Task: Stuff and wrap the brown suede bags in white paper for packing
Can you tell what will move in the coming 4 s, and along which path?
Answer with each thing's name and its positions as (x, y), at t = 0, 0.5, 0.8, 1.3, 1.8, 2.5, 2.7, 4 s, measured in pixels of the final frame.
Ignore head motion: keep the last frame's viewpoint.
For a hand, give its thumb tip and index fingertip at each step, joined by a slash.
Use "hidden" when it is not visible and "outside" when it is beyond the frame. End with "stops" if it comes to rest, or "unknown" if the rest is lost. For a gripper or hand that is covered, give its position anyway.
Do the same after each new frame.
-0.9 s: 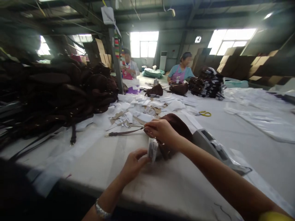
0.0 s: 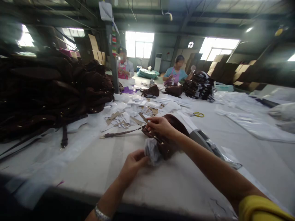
coiled strap in white wrapping: (152, 151) (156, 148) (158, 149) (160, 149) (159, 148) stops
left hand: (151, 157)/(152, 151) (159, 156)/(157, 148) (160, 156)/(158, 149) (161, 154)/(152, 144) (160, 151)/(154, 147) (159, 153)/(152, 150) (161, 154)/(156, 149) (156, 152)/(154, 151)
right hand: (147, 123)/(144, 121) (171, 153)/(166, 153) (163, 153)/(159, 155) (166, 156)/(159, 153) (174, 141)/(163, 147) (163, 154)/(160, 152) (163, 153)/(161, 150) (161, 154)/(159, 152)

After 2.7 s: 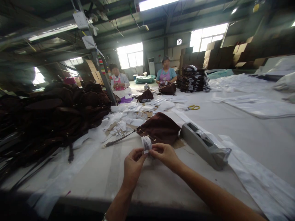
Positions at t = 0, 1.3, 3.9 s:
right hand: (149, 151)/(149, 149) (148, 152)/(149, 151) (176, 159)/(174, 152)

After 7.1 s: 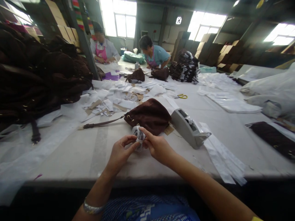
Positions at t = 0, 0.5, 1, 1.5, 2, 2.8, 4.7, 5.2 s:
coiled strap in white wrapping: (139, 135) (137, 135) (137, 135) (139, 135) (138, 137) (146, 165) stops
translucent white paper sleeve: hidden hidden hidden hidden hidden hidden (240, 149) (155, 107)
left hand: (139, 143)/(138, 139) (137, 143)/(134, 138) (136, 142)/(133, 137) (138, 144)/(135, 139) (137, 142)/(137, 141) (109, 125)/(110, 118) (231, 147)/(229, 149) (137, 109)/(132, 108)
right hand: (147, 143)/(140, 128) (144, 142)/(139, 126) (143, 141)/(139, 125) (140, 143)/(144, 128) (140, 143)/(144, 128) (145, 137)/(141, 136) unknown

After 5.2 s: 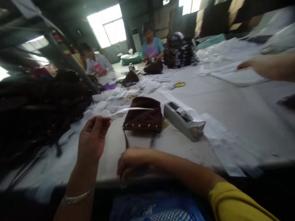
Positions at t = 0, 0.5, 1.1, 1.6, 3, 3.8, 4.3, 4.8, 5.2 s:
short brown strap with gold buckle: hidden (102, 164) (108, 149) (105, 159) (106, 154) (108, 152) (110, 149) (109, 151) (109, 148)
translucent white paper sleeve: (127, 111) (72, 165) (85, 166) (75, 168) (96, 160) (93, 155) (95, 152) (94, 151) (94, 154)
left hand: (104, 119)/(102, 119) (58, 175)/(57, 175) (63, 170)/(63, 170) (58, 167)/(53, 163) (98, 156)/(100, 153) (93, 153)/(91, 153) (95, 149)/(94, 150) (95, 148)/(93, 149) (97, 149)/(97, 147)

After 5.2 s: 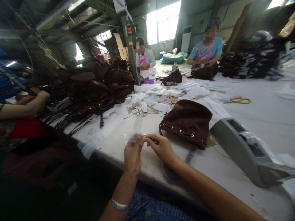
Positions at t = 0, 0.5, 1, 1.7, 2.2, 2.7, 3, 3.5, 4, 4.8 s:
translucent white paper sleeve: (136, 139) (135, 137) (132, 139) (136, 140) (138, 140) (133, 134) (133, 134) stops

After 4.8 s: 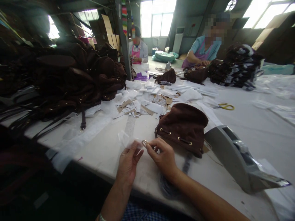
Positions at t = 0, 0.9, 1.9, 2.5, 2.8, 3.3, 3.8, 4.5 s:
short brown strap with gold buckle: (152, 147) (150, 149) (148, 153) (138, 150) (137, 150) (139, 147) (133, 146) (138, 147)
translucent white paper sleeve: (128, 140) (122, 145) (132, 145) (131, 145) (129, 144) (133, 143) (126, 144) (128, 147)
left hand: (137, 142)/(136, 143) (136, 141)/(137, 143) (142, 147)/(140, 143) (133, 147)/(134, 146) (133, 147)/(130, 143) (140, 149)/(138, 143) (138, 149)/(136, 147) (143, 149)/(141, 147)
right hand: (147, 145)/(146, 148) (146, 147)/(146, 151) (145, 149)/(146, 145) (142, 153)/(141, 152) (142, 155)/(139, 153) (143, 152)/(142, 150) (144, 151)/(142, 149) (147, 147)/(143, 138)

